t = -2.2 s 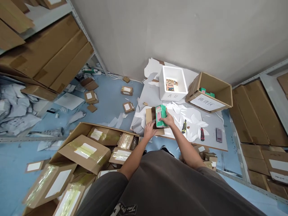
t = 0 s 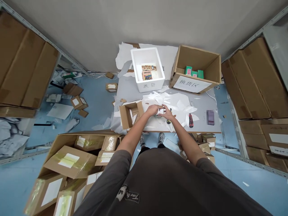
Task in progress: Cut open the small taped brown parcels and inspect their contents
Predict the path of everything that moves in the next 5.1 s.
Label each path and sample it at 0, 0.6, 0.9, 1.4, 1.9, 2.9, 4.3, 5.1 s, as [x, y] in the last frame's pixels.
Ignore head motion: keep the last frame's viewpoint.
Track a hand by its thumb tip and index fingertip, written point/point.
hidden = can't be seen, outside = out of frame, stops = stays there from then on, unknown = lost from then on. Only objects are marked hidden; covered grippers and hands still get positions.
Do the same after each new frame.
green product box: [161, 111] [161, 112] [159, 112] [161, 112] [160, 112] [160, 112] [161, 119] [161, 119]
pink tumbler: hidden hidden hidden hidden hidden [160, 110] [164, 99] [165, 100]
left hand: [157, 110]/[163, 109] [160, 117]/[161, 112] [157, 112]/[158, 109] [158, 114]/[159, 113] [160, 118]/[159, 109] [160, 117]/[158, 109] [166, 116]/[158, 92] [170, 116]/[157, 91]
right hand: [159, 114]/[161, 104] [164, 112]/[164, 109] [163, 111]/[163, 110] [163, 111]/[163, 109] [162, 112]/[163, 109] [160, 114]/[162, 109] [167, 113]/[164, 92] [164, 112]/[166, 88]

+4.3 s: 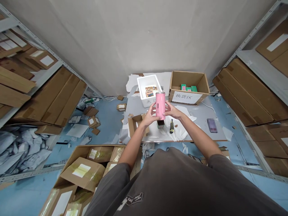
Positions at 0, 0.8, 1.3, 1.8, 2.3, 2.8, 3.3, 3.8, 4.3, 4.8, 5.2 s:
pink tumbler: [160, 106] [160, 106] [161, 106] [159, 103] [160, 104] [162, 110] [161, 117] [160, 118] [162, 119] [162, 123] [162, 123]
left hand: [162, 118]/[155, 101] [165, 118]/[155, 100] [166, 117]/[155, 100] [164, 114]/[154, 99] [164, 117]/[154, 100] [161, 112]/[158, 103] [158, 115]/[161, 105] [159, 118]/[159, 111] [161, 122]/[162, 115] [163, 127]/[163, 119] [164, 126]/[160, 118]
right hand: [163, 115]/[160, 101] [160, 113]/[161, 98] [159, 113]/[161, 97] [159, 111]/[162, 95] [159, 112]/[162, 97] [162, 116]/[164, 101] [165, 124]/[162, 111] [164, 122]/[164, 118] [166, 122]/[164, 119] [167, 123]/[166, 119] unknown

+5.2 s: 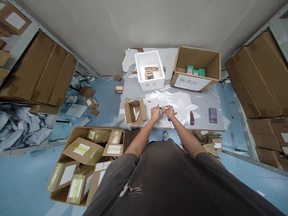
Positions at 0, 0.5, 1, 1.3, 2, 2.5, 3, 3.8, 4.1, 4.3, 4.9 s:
green product box: [161, 112] [159, 112] [158, 111] [159, 112] [159, 111] [159, 112] [160, 111] [163, 101] [180, 77] [195, 64] [185, 68]
left hand: [162, 114]/[158, 105] [154, 108]/[154, 105] [157, 110]/[156, 107] [155, 109]/[154, 103] [158, 116]/[158, 113] [158, 117]/[159, 115] [159, 117]/[159, 106] [163, 97]/[160, 91] [185, 69]/[179, 62] [200, 52]/[194, 50] [199, 51]/[191, 51]

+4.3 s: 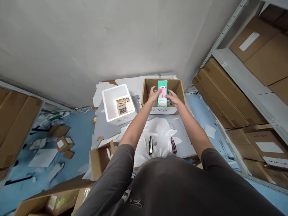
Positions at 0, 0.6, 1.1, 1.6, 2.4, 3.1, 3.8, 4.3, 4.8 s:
small open cardboard box: [103, 159] [103, 159] [103, 159] [111, 160] [163, 152] [213, 187] hidden hidden hidden
green product box: [162, 94] [157, 97] [157, 97] [157, 97] [157, 97] [157, 97] hidden hidden hidden
left hand: [161, 89]/[156, 86] [160, 87]/[155, 85] [116, 130]/[116, 123] [112, 179]/[114, 171] [157, 173]/[161, 171] [199, 179]/[204, 171] outside outside outside
right hand: [164, 96]/[165, 90] [170, 93]/[174, 88] [131, 123]/[131, 115] [118, 174]/[114, 163] [169, 173]/[168, 165] [216, 182]/[220, 172] outside/[86, 213] outside outside

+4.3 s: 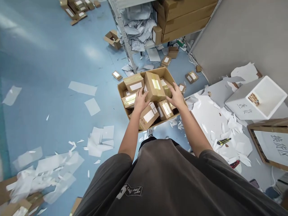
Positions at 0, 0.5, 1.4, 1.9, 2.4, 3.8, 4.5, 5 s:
taped brown parcel with white label: [155, 86] [154, 83] [152, 86] [152, 86] [151, 83] [220, 113] [219, 116] [224, 114]
left hand: [149, 100]/[148, 92] [157, 96]/[155, 88] [158, 97]/[154, 90] [159, 98]/[152, 89] [160, 99]/[156, 88] [204, 127]/[217, 122] [210, 127]/[220, 123] [213, 123]/[223, 119]
right hand: [164, 96]/[166, 85] [162, 92]/[161, 83] [158, 91]/[158, 83] [158, 98]/[157, 88] [161, 98]/[157, 86] [209, 132]/[218, 122] [212, 131]/[220, 124] [215, 128]/[225, 122]

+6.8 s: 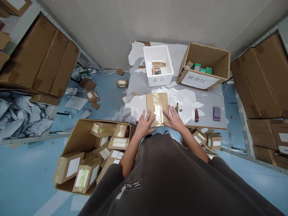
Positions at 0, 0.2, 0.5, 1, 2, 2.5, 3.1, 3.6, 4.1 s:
taped brown parcel with white label: [158, 109] [158, 109] [158, 110] [157, 109] [157, 93] [157, 97] [156, 94] [155, 96] [153, 97]
left hand: [155, 129]/[156, 115] [154, 129]/[156, 117] [155, 129]/[155, 117] [153, 127]/[154, 116] [156, 109]/[150, 99] [151, 101]/[145, 92] [157, 111]/[151, 98] [150, 99]/[145, 91] [152, 100]/[148, 91]
right hand: [163, 123]/[163, 111] [163, 127]/[162, 115] [163, 128]/[162, 114] [164, 126]/[163, 114] [161, 108]/[164, 96] [164, 98]/[167, 86] [161, 107]/[165, 94] [162, 95]/[163, 84] [156, 95]/[157, 86]

